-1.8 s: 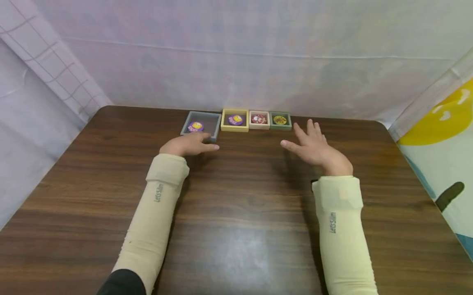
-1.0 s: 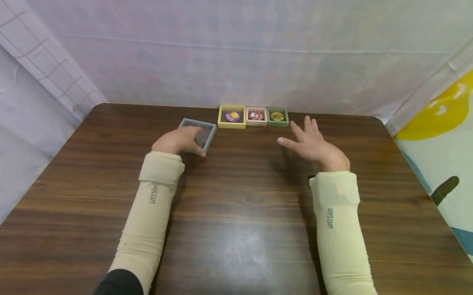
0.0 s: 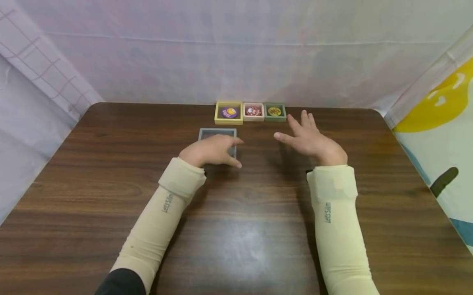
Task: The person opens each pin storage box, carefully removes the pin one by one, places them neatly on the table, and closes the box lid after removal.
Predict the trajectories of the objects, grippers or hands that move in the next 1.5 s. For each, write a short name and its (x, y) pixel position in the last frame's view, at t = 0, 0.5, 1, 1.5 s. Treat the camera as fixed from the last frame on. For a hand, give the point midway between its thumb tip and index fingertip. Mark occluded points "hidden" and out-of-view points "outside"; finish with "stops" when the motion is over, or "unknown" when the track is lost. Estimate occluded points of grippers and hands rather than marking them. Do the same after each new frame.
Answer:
gray hinged display box: (217, 144) (218, 144) (229, 147) (243, 148)
round purple and yellow pin: hidden hidden (227, 149) (241, 151)
left hand: (239, 152) (225, 144) (237, 141) (247, 140)

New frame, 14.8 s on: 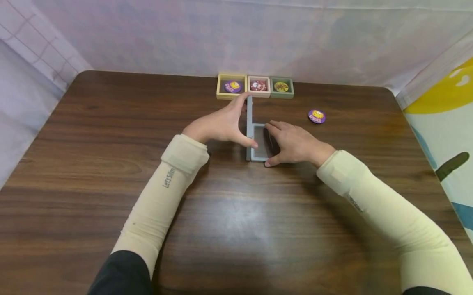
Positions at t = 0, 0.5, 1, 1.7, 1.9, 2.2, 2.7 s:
left hand: (254, 116) (254, 116) (252, 116) (235, 113) (231, 114) (233, 113) (239, 108)
right hand: (264, 144) (263, 145) (261, 147) (261, 159) (260, 162) (260, 165) (260, 160)

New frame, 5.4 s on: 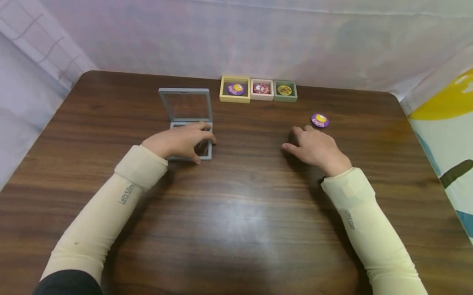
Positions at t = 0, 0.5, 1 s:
gray hinged display box: (189, 124) (190, 118) (189, 111)
left hand: (206, 153) (204, 149) (205, 136)

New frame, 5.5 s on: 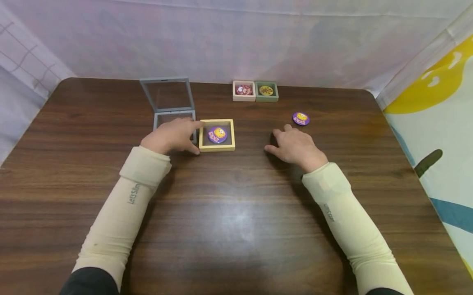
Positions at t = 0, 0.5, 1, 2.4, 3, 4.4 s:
left hand: (201, 138) (190, 130) (191, 129) (224, 138) (223, 140) (221, 134)

